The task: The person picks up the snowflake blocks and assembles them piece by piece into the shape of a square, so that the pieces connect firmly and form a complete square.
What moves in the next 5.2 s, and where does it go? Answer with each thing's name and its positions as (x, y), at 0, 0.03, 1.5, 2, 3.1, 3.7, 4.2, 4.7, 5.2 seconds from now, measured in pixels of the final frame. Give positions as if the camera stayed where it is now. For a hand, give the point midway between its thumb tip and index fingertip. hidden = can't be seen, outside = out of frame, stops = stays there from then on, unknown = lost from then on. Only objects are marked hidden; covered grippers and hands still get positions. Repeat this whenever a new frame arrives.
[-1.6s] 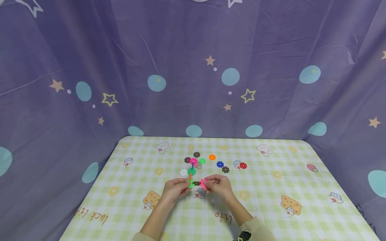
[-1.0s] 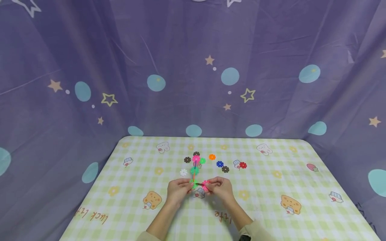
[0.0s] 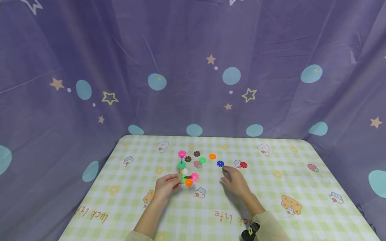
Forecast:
multicolored snowflake block assembly: (182, 173) (182, 173) (181, 174) (182, 175) (185, 177) (184, 177) (179, 173) (170, 172) (170, 171)
pink snowflake block: (195, 177) (195, 177) (194, 178) (195, 179) (197, 184) (196, 184) (192, 177) (183, 174) (182, 175)
brown snowflake block: (225, 170) (225, 170) (209, 188) (205, 187) (204, 184) (202, 184) (198, 177) (189, 173) (189, 174)
orange snowflake block: (189, 182) (189, 182) (189, 182) (189, 182) (189, 182) (189, 182) (189, 182) (188, 182) (207, 187)
left hand: (177, 177) (177, 177) (176, 178) (177, 179) (180, 181) (178, 182) (174, 177) (166, 176) (165, 175)
right hand: (218, 173) (217, 174) (204, 188) (201, 186) (201, 185) (198, 186) (194, 179) (181, 190) (201, 195)

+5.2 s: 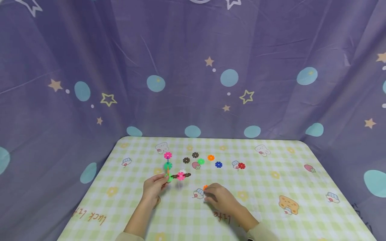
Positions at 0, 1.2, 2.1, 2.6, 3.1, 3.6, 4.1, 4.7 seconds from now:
multicolored snowflake block assembly: (168, 172) (176, 174) (182, 175) (184, 176) (185, 175) (186, 173) (186, 174) (186, 169)
pink snowflake block: (181, 176) (188, 178) (194, 181) (196, 182) (197, 183) (196, 183) (195, 184) (194, 180)
brown snowflake block: (188, 175) (195, 177) (201, 181) (203, 183) (203, 185) (202, 186) (201, 188) (201, 183)
orange snowflake block: (206, 187) (215, 193) (211, 182) (210, 184) (209, 186) (208, 188) (207, 191) (207, 186)
left hand: (163, 176) (171, 177) (177, 179) (179, 180) (179, 180) (179, 178) (179, 179) (179, 173)
right hand: (200, 196) (209, 192) (207, 179) (205, 181) (205, 183) (204, 186) (203, 187) (203, 183)

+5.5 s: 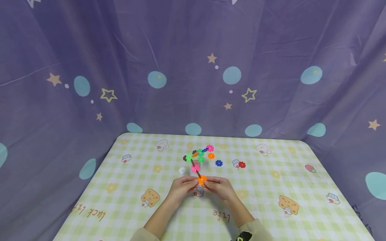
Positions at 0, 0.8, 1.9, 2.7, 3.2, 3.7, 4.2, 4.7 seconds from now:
multicolored snowflake block assembly: (195, 156) (192, 154) (185, 152) (191, 154) (195, 156) (198, 160) stops
pink snowflake block: (195, 169) (191, 168) (183, 164) (188, 167) (192, 169) (194, 171) stops
brown snowflake block: (199, 175) (194, 174) (186, 171) (191, 173) (194, 175) (195, 177) stops
orange snowflake block: (202, 180) (197, 180) (188, 177) (193, 179) (195, 181) (197, 182) stops
blue snowflake block: (219, 163) (219, 163) (211, 182) (212, 196) (211, 187) (207, 181) (204, 181) (202, 182)
left hand: (193, 179) (190, 179) (182, 176) (186, 178) (188, 180) (190, 181) stops
right hand: (200, 180) (194, 180) (206, 189) (205, 198) (206, 185) (204, 180) (201, 181) (198, 182)

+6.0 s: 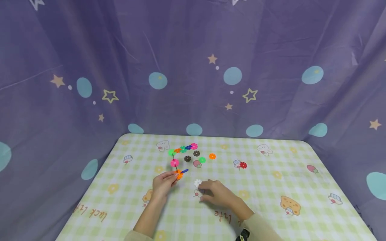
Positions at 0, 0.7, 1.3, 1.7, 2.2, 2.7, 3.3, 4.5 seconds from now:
multicolored snowflake block assembly: (177, 151) (183, 152) (189, 156) (192, 157) (196, 160) (199, 162) (202, 161) (191, 154)
pink snowflake block: (175, 163) (180, 164) (185, 168) (188, 169) (191, 170) (193, 172) (195, 171) (185, 165)
brown snowflake block: (177, 169) (182, 170) (186, 174) (188, 175) (191, 176) (193, 178) (195, 178) (185, 172)
orange snowflake block: (179, 175) (184, 176) (187, 180) (190, 181) (192, 182) (193, 184) (195, 185) (187, 178)
blue snowflake block: (185, 171) (190, 174) (193, 178) (196, 180) (199, 181) (199, 183) (201, 184) (193, 177)
white snowflake block: (198, 183) (209, 191) (212, 193) (211, 186) (208, 182) (206, 185) (207, 185) (199, 177)
red snowflake block: (243, 165) (243, 165) (243, 165) (243, 165) (243, 165) (243, 165) (243, 165) (217, 188)
left hand: (173, 174) (178, 175) (181, 179) (184, 181) (186, 181) (187, 183) (188, 183) (180, 177)
right hand: (194, 193) (203, 191) (206, 193) (206, 184) (204, 179) (201, 182) (201, 182) (208, 189)

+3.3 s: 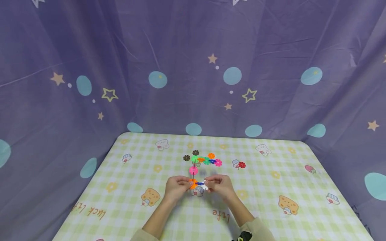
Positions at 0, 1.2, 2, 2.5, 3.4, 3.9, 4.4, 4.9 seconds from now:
multicolored snowflake block assembly: (201, 160) (190, 153) (190, 156) (190, 156) (193, 159) (195, 161) (195, 159) (192, 156)
pink snowflake block: (194, 171) (184, 164) (184, 167) (184, 168) (186, 171) (188, 171) (188, 170) (185, 167)
brown snowflake block: (194, 177) (184, 171) (185, 173) (185, 174) (186, 177) (188, 178) (187, 177) (185, 174)
orange snowflake block: (194, 184) (186, 177) (185, 179) (186, 180) (187, 183) (188, 183) (186, 183) (186, 180)
blue snowflake block: (200, 183) (192, 176) (192, 179) (192, 179) (194, 181) (194, 182) (193, 183) (192, 180)
white snowflake block: (206, 185) (198, 176) (197, 178) (198, 179) (200, 181) (200, 183) (199, 183) (198, 179)
red snowflake block: (242, 165) (216, 188) (214, 190) (212, 193) (209, 181) (207, 183) (206, 185) (204, 179)
left hand: (187, 183) (179, 176) (179, 178) (180, 179) (181, 181) (182, 182) (181, 182) (180, 179)
right hand: (200, 181) (207, 188) (209, 189) (207, 194) (206, 183) (203, 184) (202, 185) (200, 179)

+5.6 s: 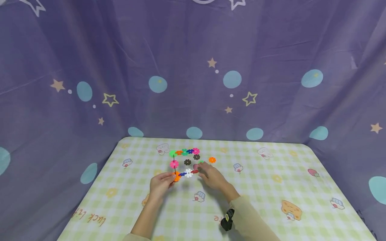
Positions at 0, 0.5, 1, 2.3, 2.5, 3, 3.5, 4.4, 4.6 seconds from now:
multicolored snowflake block assembly: (179, 153) (177, 154) (176, 153) (183, 160) (184, 162) (188, 161) (190, 162) (191, 158) (192, 157)
pink snowflake block: (174, 164) (173, 164) (172, 164) (177, 171) (178, 172) (181, 172) (183, 172) (183, 169) (184, 168)
brown snowflake block: (176, 171) (173, 171) (174, 171) (177, 177) (179, 179) (181, 178) (182, 179) (183, 177) (184, 174)
orange snowflake block: (177, 177) (175, 177) (175, 177) (178, 183) (180, 185) (182, 185) (182, 185) (183, 184) (184, 181)
blue snowflake block: (183, 175) (181, 175) (181, 174) (185, 181) (186, 184) (188, 184) (189, 184) (190, 183) (190, 180)
white snowflake block: (189, 173) (187, 173) (186, 172) (191, 181) (192, 183) (194, 184) (195, 185) (196, 184) (196, 181)
red snowflake block: (195, 171) (193, 171) (193, 172) (197, 180) (198, 182) (200, 184) (202, 185) (202, 185) (203, 182)
brown snowflake block: (197, 157) (196, 156) (195, 177) (207, 205) (209, 200) (210, 185) stops
left hand: (170, 175) (170, 175) (169, 175) (173, 182) (174, 184) (176, 183) (177, 184) (178, 182) (178, 178)
right hand: (194, 169) (190, 166) (192, 188) (204, 206) (204, 199) (207, 183) stops

